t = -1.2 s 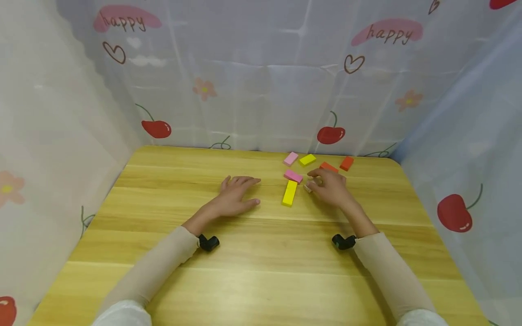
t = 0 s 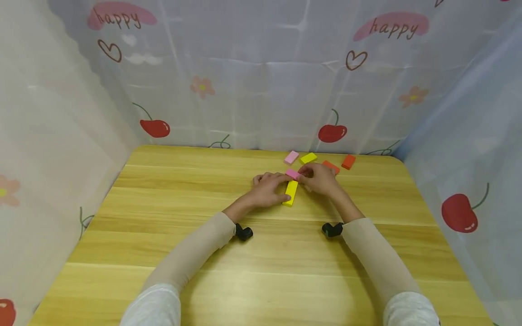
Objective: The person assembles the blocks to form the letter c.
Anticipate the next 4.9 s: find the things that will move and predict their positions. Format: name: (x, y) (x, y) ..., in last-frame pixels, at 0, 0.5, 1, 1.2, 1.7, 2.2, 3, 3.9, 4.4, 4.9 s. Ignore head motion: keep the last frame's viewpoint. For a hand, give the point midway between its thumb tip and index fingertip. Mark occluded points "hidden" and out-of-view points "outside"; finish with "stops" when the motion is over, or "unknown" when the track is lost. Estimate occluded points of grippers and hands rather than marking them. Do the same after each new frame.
long yellow block: (291, 193) (290, 193) (283, 192) (279, 191) (267, 191) (258, 191) (241, 192) (228, 193) stops
bright pink block: (293, 175) (293, 175) (292, 175) (291, 174) (286, 174) (282, 174) (274, 173) (262, 173) (255, 174) (249, 173)
left hand: (294, 187) (295, 188) (287, 186) (282, 186) (270, 185) (261, 186) (244, 187) (229, 188) stops
right hand: (300, 175) (300, 175) (299, 174) (298, 173) (294, 171) (290, 171) (281, 170) (269, 171) (261, 170) (255, 169)

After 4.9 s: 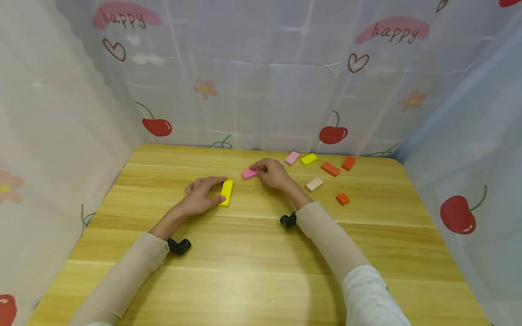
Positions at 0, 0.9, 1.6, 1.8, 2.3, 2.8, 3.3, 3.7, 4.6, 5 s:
bright pink block: (250, 173) (241, 175) stops
right hand: (256, 170) (247, 170) (243, 171) (243, 171) (245, 169) (259, 166) (279, 160) (293, 158) stops

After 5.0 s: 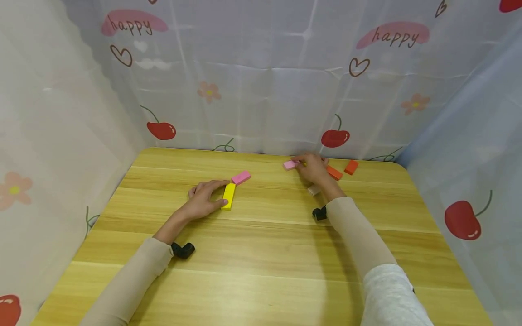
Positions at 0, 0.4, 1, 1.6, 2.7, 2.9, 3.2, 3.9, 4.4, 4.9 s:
light pink block: (290, 165) (286, 164) (282, 165) (277, 167) (266, 170) (264, 170) (262, 171) (257, 172) stops
right hand: (296, 162) (292, 162) (289, 163) (284, 165) (273, 169) (271, 169) (268, 170) (263, 171) stops

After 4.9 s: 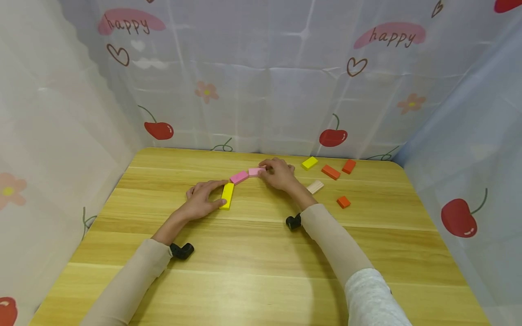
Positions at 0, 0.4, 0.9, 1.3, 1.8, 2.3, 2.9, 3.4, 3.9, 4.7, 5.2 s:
beige wooden block: (315, 187) (315, 187) (315, 187) (315, 187) (314, 187) (312, 186) (306, 183) (301, 181) (296, 179) (289, 177) (285, 175)
right hand: (261, 169) (266, 169) (290, 178) (313, 179) (321, 184) (320, 184) (314, 182) (309, 181) (303, 180) (296, 177) (292, 175)

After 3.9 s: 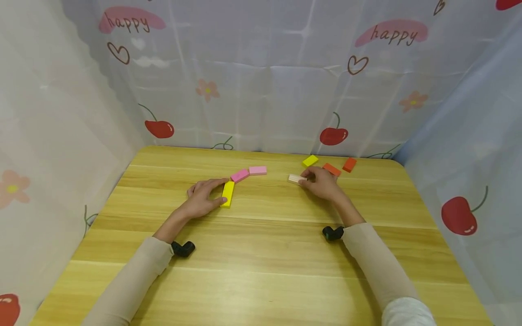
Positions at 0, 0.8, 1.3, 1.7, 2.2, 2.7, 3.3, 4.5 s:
beige wooden block: (296, 178) (290, 176) (286, 174) (282, 172) (279, 172) stops
right hand: (304, 179) (297, 176) (293, 174) (289, 173) (285, 173) (283, 172) (282, 171) (316, 166)

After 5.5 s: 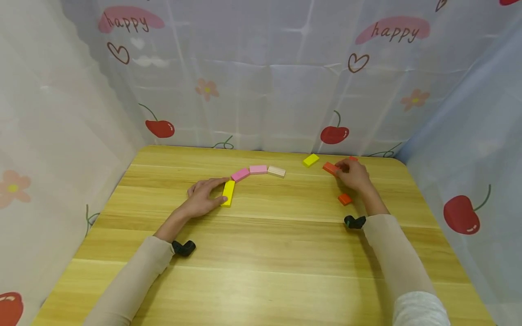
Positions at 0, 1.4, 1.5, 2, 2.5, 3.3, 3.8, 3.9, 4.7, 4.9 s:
orange rectangular block: (330, 168) (322, 179) (321, 181) (318, 186) (314, 189) (306, 195) (300, 199) (298, 200) (282, 206) (277, 207)
right hand: (338, 168) (330, 180) (329, 181) (325, 187) (322, 192) (314, 199) (307, 203) (305, 203) (288, 210) (284, 211)

